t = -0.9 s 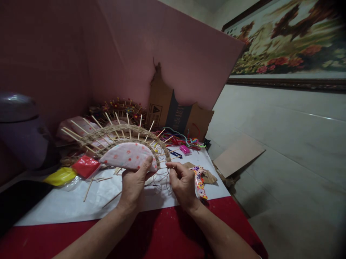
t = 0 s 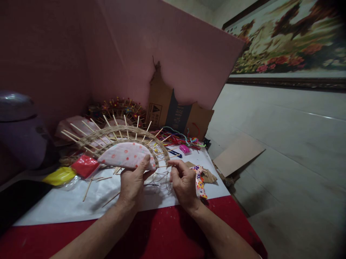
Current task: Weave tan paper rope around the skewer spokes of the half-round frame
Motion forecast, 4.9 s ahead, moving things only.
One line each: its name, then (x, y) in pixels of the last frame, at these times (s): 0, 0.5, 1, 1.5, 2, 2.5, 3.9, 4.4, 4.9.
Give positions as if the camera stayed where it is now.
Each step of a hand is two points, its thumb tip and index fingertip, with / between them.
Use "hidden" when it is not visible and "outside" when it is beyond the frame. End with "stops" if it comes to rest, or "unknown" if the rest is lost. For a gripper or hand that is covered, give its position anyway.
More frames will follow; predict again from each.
half-round woven frame with skewer spokes and dotted pink center: (126, 147) (127, 145) (123, 141) (121, 141) (121, 143) (122, 145) (133, 146) (130, 147) (130, 147)
tan paper rope: (168, 179) (177, 174) (166, 187) stops
floral hot glue gun: (199, 178) (199, 178) (197, 174) (207, 163) (204, 178) (207, 172) (205, 178) (201, 183) hidden
small brown cardboard scrap: (205, 173) (205, 173) (205, 173) (210, 158) (201, 179) (200, 175) stops
left hand: (150, 156)/(147, 160) (150, 155)/(146, 158) (146, 151)/(141, 153) (146, 150)/(139, 154) (146, 151)/(138, 154) (147, 153)/(140, 155) (152, 157)/(150, 160) stops
right hand: (173, 167)/(169, 163) (221, 150)/(216, 160) (196, 179)/(198, 173) (205, 169)/(209, 161) (205, 184)/(205, 178) (210, 177)/(209, 176) (192, 184)/(184, 171) (189, 189)/(180, 189) unknown

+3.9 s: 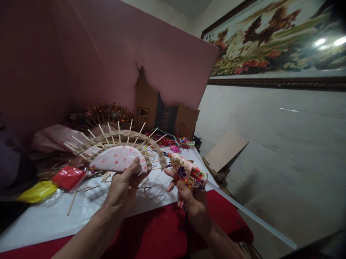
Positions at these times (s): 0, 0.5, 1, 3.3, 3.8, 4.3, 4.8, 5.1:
right hand: (179, 181)/(171, 170) (177, 186)/(169, 188) unknown

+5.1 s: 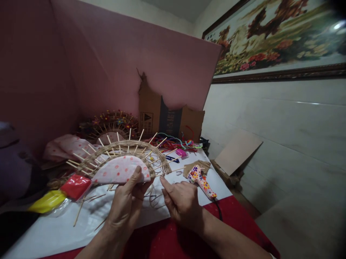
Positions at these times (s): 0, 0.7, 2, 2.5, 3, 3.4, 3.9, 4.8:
right hand: (165, 193)/(160, 179) (165, 193)/(163, 176) (165, 194)/(163, 175) (165, 193)/(164, 176) (170, 189)/(169, 175) (169, 191)/(167, 177) (166, 192)/(164, 176) (206, 162)/(205, 166)

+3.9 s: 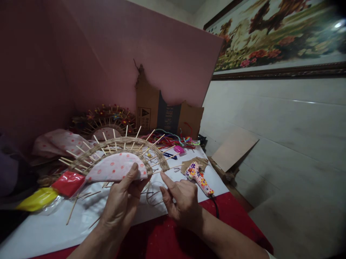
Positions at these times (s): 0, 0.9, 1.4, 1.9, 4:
half-round woven frame with skewer spokes and dotted pink center: (117, 158) (114, 154) (156, 173) (158, 176) (181, 164)
tan paper rope: (154, 196) (156, 196) (175, 199) hidden (160, 221)
left hand: (137, 166)/(137, 166) (138, 165)/(137, 165) (162, 191)/(164, 181) (168, 196)/(172, 188) (149, 172)/(149, 160)
right hand: (164, 190)/(162, 173) (205, 159)/(204, 163) (181, 163)/(179, 160) unknown

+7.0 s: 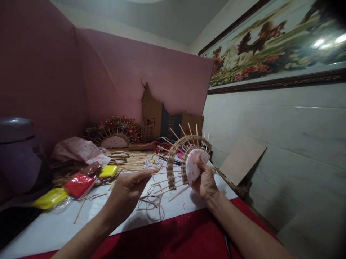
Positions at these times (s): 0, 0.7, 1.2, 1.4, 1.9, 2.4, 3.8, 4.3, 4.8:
tan paper rope: (152, 202) (152, 201) (147, 205) (150, 206) (155, 198) (161, 173) (160, 184) (164, 174) (164, 176)
left hand: (152, 178)/(159, 173) (154, 182)/(159, 174) (150, 177)/(154, 176) (153, 182)/(157, 179) (156, 185)/(161, 181) (153, 184)/(158, 179) (163, 188)/(168, 184) (162, 183)/(164, 180) (160, 185)/(161, 186)

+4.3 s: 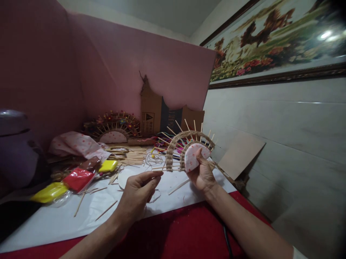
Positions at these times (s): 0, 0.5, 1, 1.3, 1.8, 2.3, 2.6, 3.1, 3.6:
tan paper rope: (163, 168) (164, 170) (163, 170) (160, 172) (163, 175) (163, 175) (162, 176) (162, 177) (164, 174)
left hand: (162, 177)/(164, 175) (159, 179)/(160, 180) (155, 182)/(157, 183) (157, 184)/(161, 183) (159, 185)/(164, 184) (158, 187)/(163, 186) (157, 185)/(162, 186) (156, 186)/(163, 189) (160, 185)/(163, 182)

